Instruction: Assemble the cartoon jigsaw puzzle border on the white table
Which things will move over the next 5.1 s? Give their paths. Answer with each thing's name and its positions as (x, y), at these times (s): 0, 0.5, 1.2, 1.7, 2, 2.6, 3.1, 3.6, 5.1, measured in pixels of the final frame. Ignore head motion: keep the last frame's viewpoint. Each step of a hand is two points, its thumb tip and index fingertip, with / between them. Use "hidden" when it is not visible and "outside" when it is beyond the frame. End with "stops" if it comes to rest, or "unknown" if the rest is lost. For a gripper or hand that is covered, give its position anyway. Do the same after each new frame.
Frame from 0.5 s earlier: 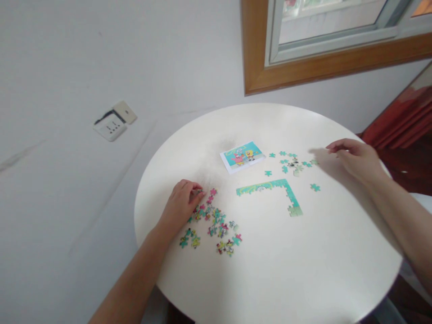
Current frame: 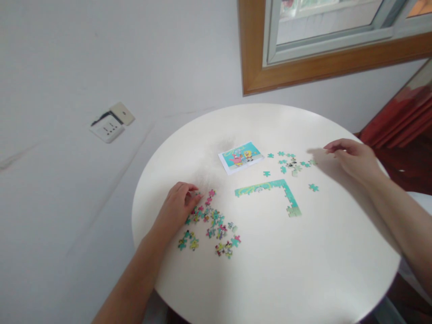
left hand: (201, 194)/(197, 192) (191, 191)/(195, 193) (202, 196)/(198, 194) (200, 194)/(199, 195) (200, 194)/(200, 196) (190, 194)/(192, 194) (198, 221)/(194, 216) (196, 220)/(194, 221) (196, 228)/(199, 222)

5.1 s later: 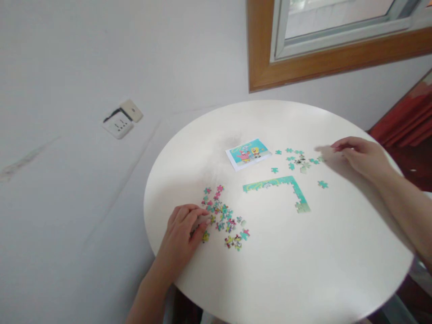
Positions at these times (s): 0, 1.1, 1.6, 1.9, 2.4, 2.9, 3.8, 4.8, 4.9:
green and yellow puzzle piece: hidden (212, 219) (213, 219) (213, 220) (291, 155) (288, 154) stops
left hand: (205, 221)/(208, 215) (202, 223)/(206, 218) (206, 224)/(208, 220) (204, 224)/(207, 222) (207, 215)/(210, 204) (192, 212)/(194, 205) (196, 213)/(200, 205) (205, 216)/(215, 209) (204, 212)/(214, 205)
right hand: (342, 150)/(333, 148) (216, 221)/(212, 217) (217, 221)/(210, 216) (215, 219)/(215, 222) (286, 155)/(285, 159) (292, 153)/(291, 154) (290, 154)/(293, 154) (305, 150)/(301, 148) (305, 150)/(300, 148)

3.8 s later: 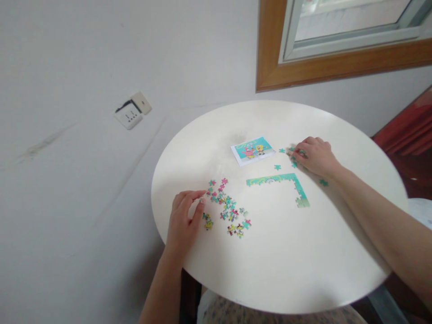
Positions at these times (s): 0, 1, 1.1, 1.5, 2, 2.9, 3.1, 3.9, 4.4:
left hand: (202, 200)/(205, 194) (210, 205)/(219, 199) (209, 201)/(219, 195) (206, 193)/(214, 192) (211, 202)/(217, 199) (210, 199)/(217, 196) (209, 197)/(216, 193) (211, 202)/(230, 196) (214, 206)/(222, 207)
right hand: (293, 153)/(296, 153) (308, 149)/(304, 147) stops

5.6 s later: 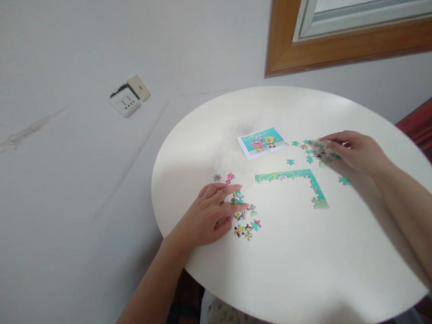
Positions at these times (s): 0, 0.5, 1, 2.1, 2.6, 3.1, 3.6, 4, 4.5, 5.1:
left hand: (226, 215)/(247, 209) (218, 203)/(239, 197) (193, 185)/(204, 178) (222, 209)/(235, 210) (233, 215)/(239, 215) (232, 215)/(238, 213) (231, 211)/(236, 209) (226, 209)/(230, 207) (233, 215)/(237, 211) (233, 211)/(240, 215)
right hand: (327, 144)/(321, 142) (327, 143)/(321, 141) (327, 143)/(321, 141) (328, 143)/(321, 141) (328, 143)/(322, 142) (328, 143)/(321, 141) (247, 221)/(241, 216) (243, 222)/(238, 215) (244, 220)/(239, 213) (243, 213)/(245, 213)

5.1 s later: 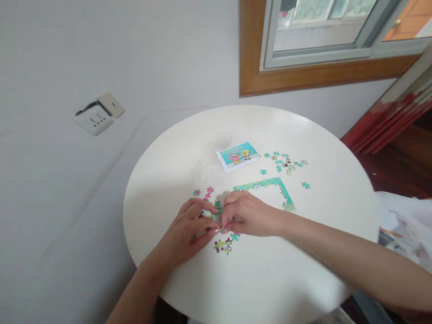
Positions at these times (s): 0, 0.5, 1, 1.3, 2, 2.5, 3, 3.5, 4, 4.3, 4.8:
multicolored puzzle piece: (221, 229) (286, 162) stops
left hand: (213, 226)/(220, 229) (206, 216)/(215, 212) (204, 214)/(213, 210) (201, 213)/(211, 209) (188, 206)/(195, 202) (189, 205)/(196, 199) (199, 216)/(200, 206) (185, 208)/(194, 202) stops
right hand: (223, 227)/(225, 226) (288, 160)/(291, 165) (287, 162)/(291, 164) (287, 162)/(291, 164) (295, 155)/(297, 156) (298, 152)/(299, 152) stops

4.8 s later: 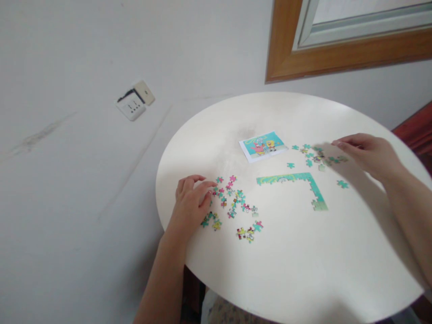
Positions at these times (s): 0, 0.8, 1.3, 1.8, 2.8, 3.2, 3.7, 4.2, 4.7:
left hand: (207, 192)/(216, 186) (212, 193)/(219, 188) (216, 197)/(228, 193) (216, 197)/(229, 192) (205, 190)/(218, 185) (205, 190)/(218, 185) (197, 192)/(214, 182) (198, 192)/(214, 183) (219, 200)/(225, 197)

